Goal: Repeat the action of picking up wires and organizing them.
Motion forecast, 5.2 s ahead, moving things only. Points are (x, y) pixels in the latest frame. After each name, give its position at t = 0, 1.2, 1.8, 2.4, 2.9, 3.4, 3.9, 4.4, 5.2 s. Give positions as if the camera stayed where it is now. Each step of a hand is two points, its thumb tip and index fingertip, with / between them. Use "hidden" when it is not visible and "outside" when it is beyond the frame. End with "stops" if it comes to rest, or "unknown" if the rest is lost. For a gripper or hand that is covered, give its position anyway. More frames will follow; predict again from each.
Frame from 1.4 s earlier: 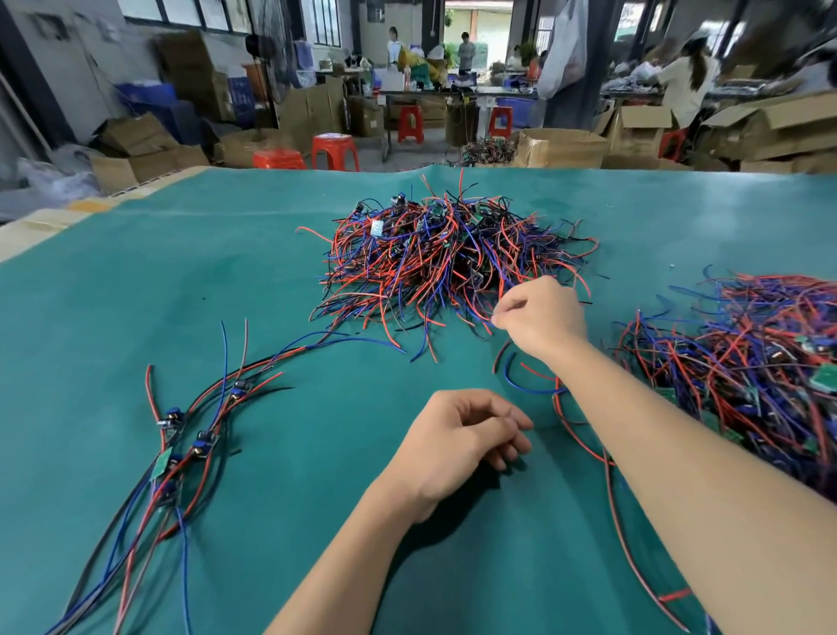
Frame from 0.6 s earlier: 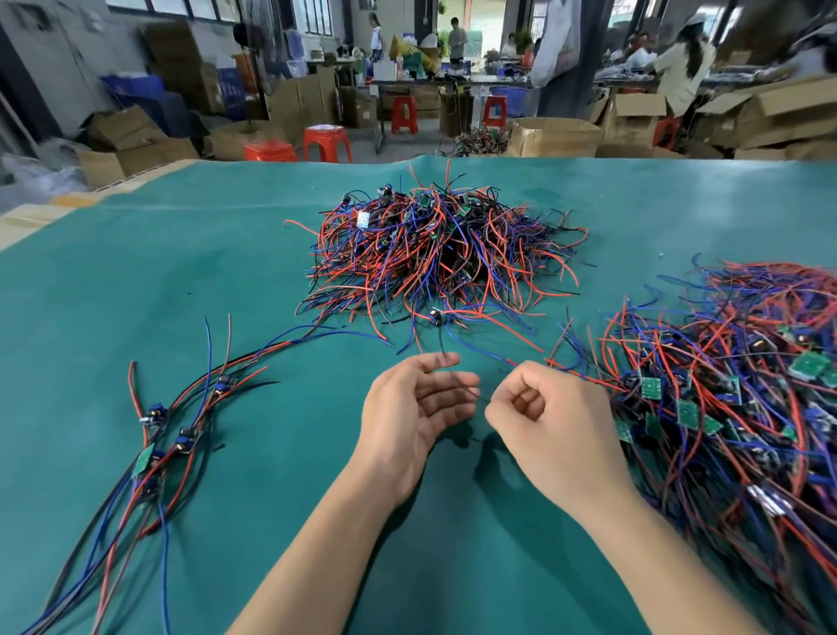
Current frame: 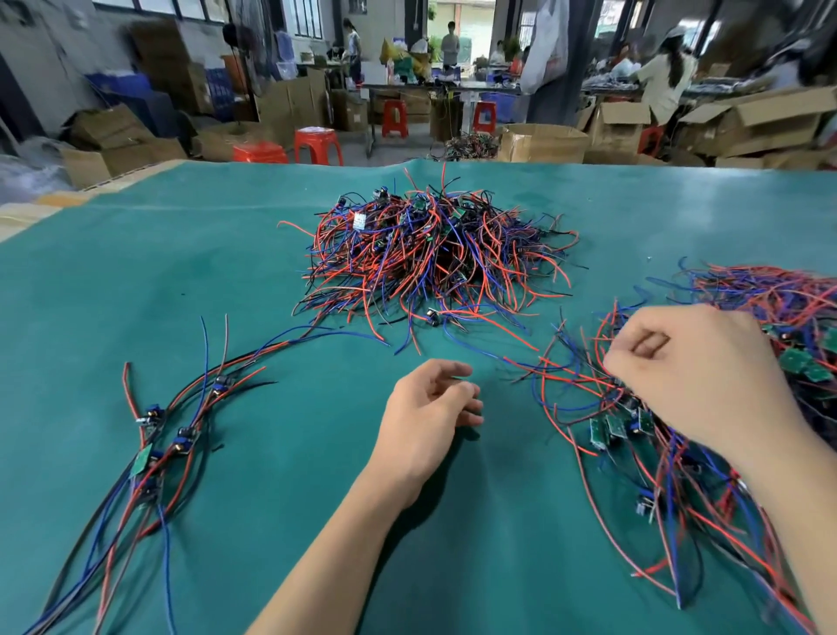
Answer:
small circuit board with wires: (433, 317) (429, 342) (468, 358) (506, 392) (524, 408) (490, 368) (651, 307) hidden hidden
left hand: (464, 389)/(473, 379) (419, 341)/(446, 361) (463, 369)/(474, 396) (516, 407)/(510, 409) (520, 417)/(516, 427) (486, 375)/(486, 395) (517, 417)/(516, 432) (484, 385)/(489, 383) (433, 345)/(449, 356)
right hand: (610, 365)/(619, 370) (459, 387)/(466, 403) (478, 362)/(466, 358) (489, 364)/(494, 367) (594, 316)/(596, 323) (527, 333)/(520, 367) (629, 296)/(640, 296) (539, 313)/(542, 319) (482, 348)/(492, 369)

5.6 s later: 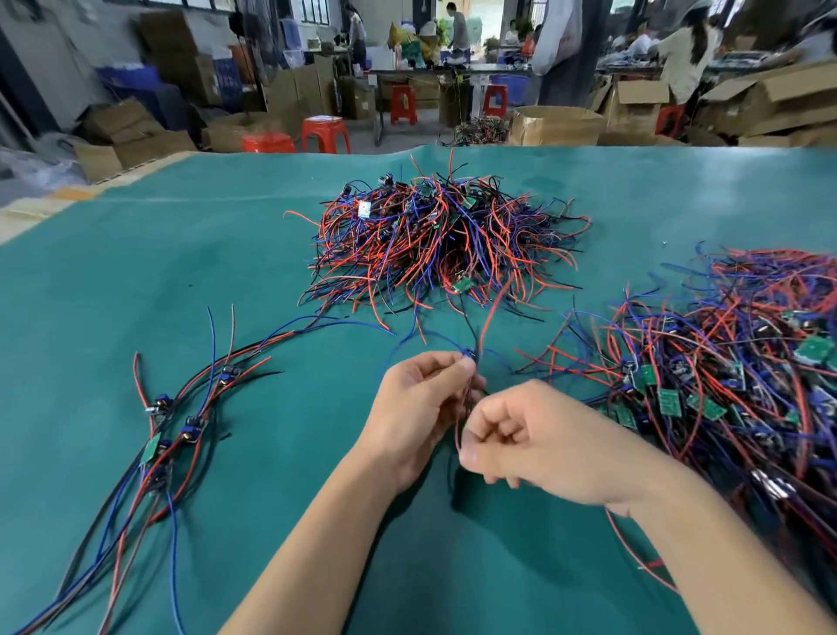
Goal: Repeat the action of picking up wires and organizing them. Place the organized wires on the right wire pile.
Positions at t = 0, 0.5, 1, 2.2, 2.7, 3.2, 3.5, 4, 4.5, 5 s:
small circuit board with wires: (468, 357) (493, 377) (536, 354) (524, 376) (504, 346) (645, 297) hidden hidden hidden hidden
small circuit board with wires: (463, 284) (463, 284) (463, 284) (463, 284) (463, 284) (463, 284) (463, 284) (497, 318) (513, 335) (507, 368)
left hand: (472, 365)/(478, 372) (497, 399)/(495, 371) (489, 367)/(497, 353) (519, 399)/(523, 418) (499, 373)/(499, 398) (519, 401)/(535, 422) (499, 369)/(515, 389) (426, 328)/(476, 370) (470, 331)/(506, 368) (503, 384)/(514, 398)
right hand: (459, 459)/(474, 469) (494, 372)/(496, 377) (549, 352)/(535, 339) (665, 299)/(656, 310) (493, 348)/(495, 365) (622, 283)/(612, 308) unknown

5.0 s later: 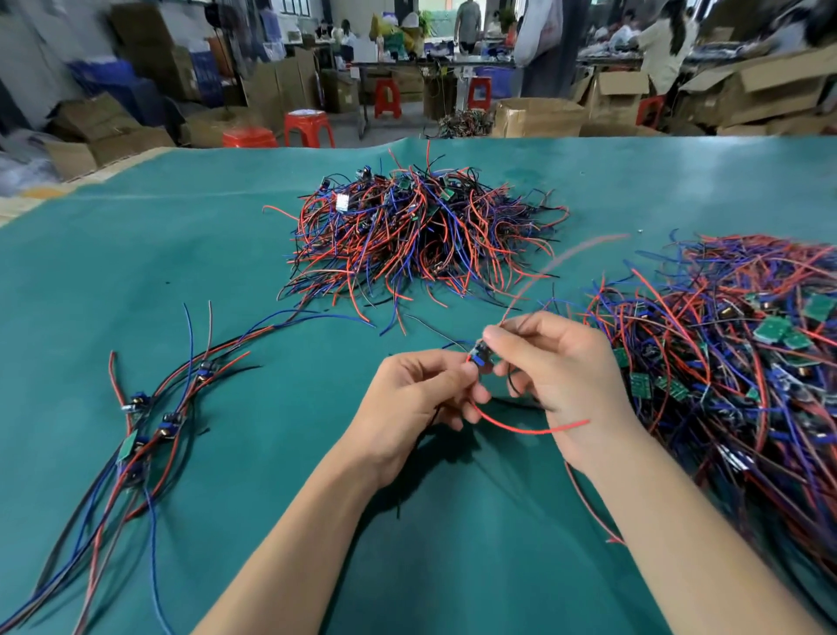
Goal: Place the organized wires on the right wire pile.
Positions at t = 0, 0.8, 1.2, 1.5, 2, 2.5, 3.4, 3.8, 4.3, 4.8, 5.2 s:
small circuit board with wires: (480, 354) (501, 365) (490, 365) (464, 335) (510, 316) hidden hidden hidden hidden hidden hidden
small circuit board with wires: hidden hidden hidden hidden hidden hidden hidden (439, 269) (448, 338) (490, 305) (497, 313)
red and black wire: hidden hidden hidden hidden hidden hidden hidden hidden hidden (450, 459) (488, 469)
left hand: (478, 370)/(488, 382) (487, 380)/(500, 402) (483, 376)/(496, 396) (470, 358)/(486, 377) (490, 380)/(505, 404) (490, 390)/(512, 407) (479, 391)/(497, 392) (459, 361)/(474, 353) (450, 350)/(471, 355) (471, 379)/(492, 387) (483, 378)/(504, 383)
right hand: (485, 334)/(493, 341) (538, 304)/(537, 330) (704, 275)/(683, 281) (457, 337)/(472, 334) (507, 324)/(506, 301) unknown

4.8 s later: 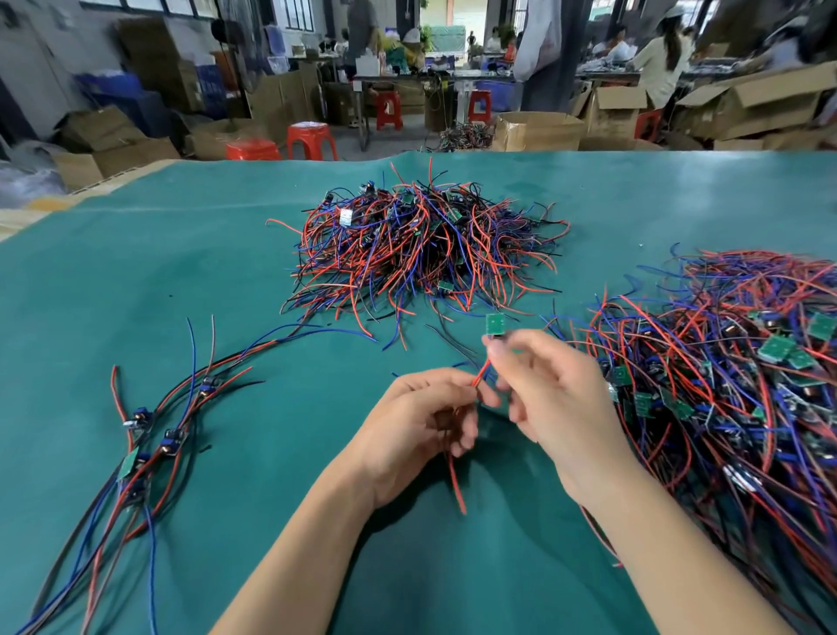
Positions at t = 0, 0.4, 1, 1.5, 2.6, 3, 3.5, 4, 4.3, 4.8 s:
small circuit board with wires: (494, 323) (502, 331) (471, 361) (466, 359) (556, 330) (738, 297) hidden hidden hidden hidden
small circuit board with dark wires: (445, 288) (445, 288) (445, 288) (445, 288) (445, 288) (445, 288) (445, 288) (446, 293) (445, 286) (536, 314)
red and black wire: (454, 478) (493, 489) (505, 505) stops
left hand: (476, 397)/(497, 405) (489, 397)/(509, 402) (468, 376)/(485, 383) (465, 379)/(480, 374) (500, 410)/(514, 426) (504, 429)/(517, 440) (488, 398)/(507, 408) (485, 401)/(502, 406) (479, 399)/(495, 389) (456, 375)/(465, 348)
right hand: (487, 339)/(485, 353) (505, 347)/(517, 344) (496, 369)/(488, 354) (480, 387)/(476, 347) (542, 328)/(549, 332) (740, 280)/(744, 299) (508, 319)/(497, 312) (455, 303)/(447, 285) (446, 290)/(444, 287) (542, 310)/(544, 307)

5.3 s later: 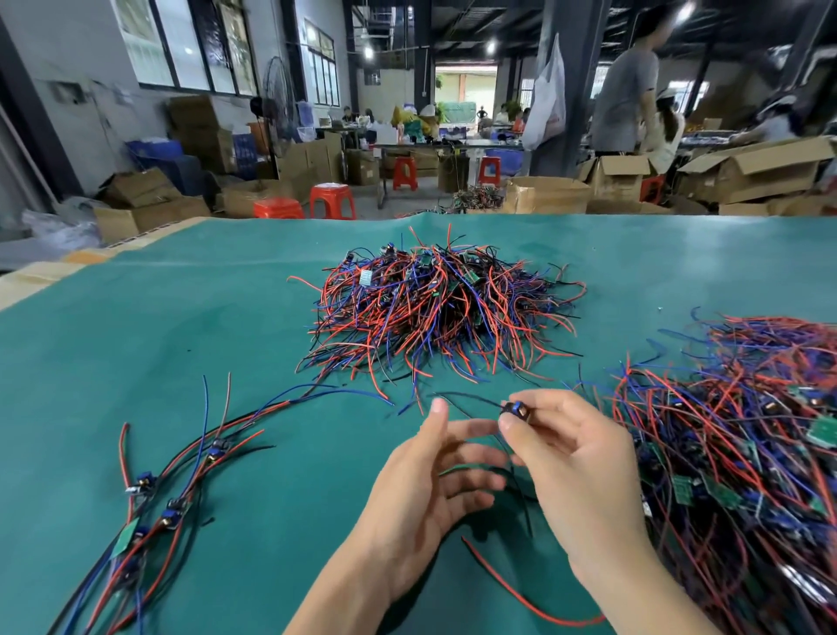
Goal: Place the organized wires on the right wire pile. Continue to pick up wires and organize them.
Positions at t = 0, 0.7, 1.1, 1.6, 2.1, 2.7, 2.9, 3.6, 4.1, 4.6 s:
small circuit board with dark wires: (517, 411) (477, 429) (482, 436) (504, 452) (541, 435) hidden hidden hidden hidden hidden
left hand: (454, 408)/(502, 432) (480, 433)/(486, 442) (488, 446)/(494, 453) (503, 459)/(505, 460) (506, 469)/(495, 440) (486, 467)/(496, 456) (483, 465)/(495, 458) (483, 462)/(493, 456) (480, 462)/(493, 452) (444, 417)/(466, 432)
right hand: (503, 425)/(506, 411) (480, 444)/(468, 423) (489, 434)/(486, 431) (667, 376)/(667, 374) (532, 395)/(538, 422) (447, 386)/(429, 364) (446, 377)/(441, 359) (487, 360)/(492, 335) (493, 375)/(498, 377) (474, 552)/(492, 568)

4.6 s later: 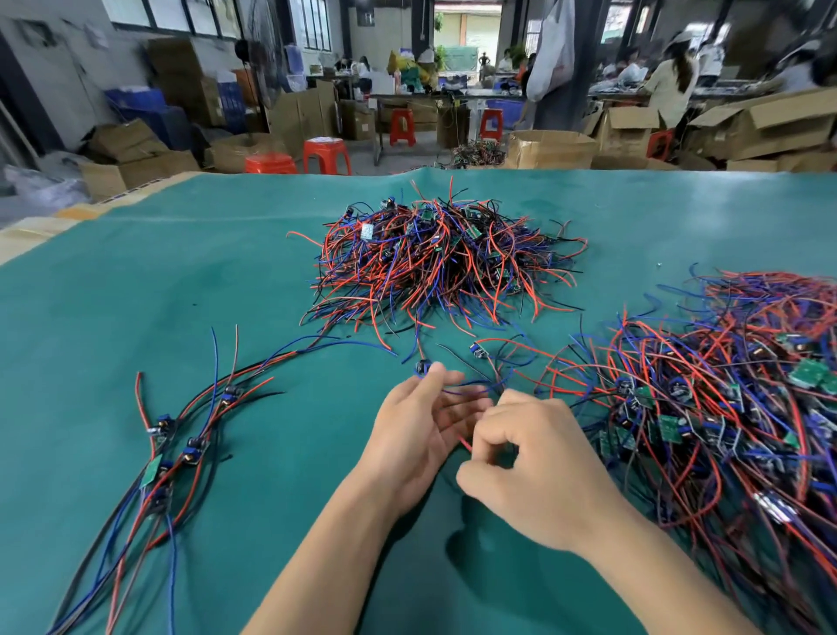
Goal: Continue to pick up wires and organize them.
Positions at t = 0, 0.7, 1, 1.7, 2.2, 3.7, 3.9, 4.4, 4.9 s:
small circuit board with wires: (424, 368) (489, 382) (509, 375) (562, 357) (815, 315) hidden hidden hidden hidden
small circuit board with wires: (479, 351) (479, 351) (479, 351) (479, 351) (479, 351) (493, 386) (501, 387) (492, 381) (487, 388)
left hand: (446, 364)/(467, 378) (476, 366)/(478, 433) (496, 383)/(523, 422) (521, 420)/(534, 441) (525, 445)/(542, 465) (491, 398)/(488, 383) (507, 410)/(501, 393) (494, 393)/(490, 367) (490, 399)/(497, 386)
right hand: (474, 480)/(490, 493) (488, 387)/(482, 364) (506, 381)/(503, 388) (543, 353)/(548, 351) (779, 301)/(787, 298) (510, 397)/(508, 374) (487, 386)/(494, 377) (500, 385)/(499, 377) (499, 380)/(496, 385)

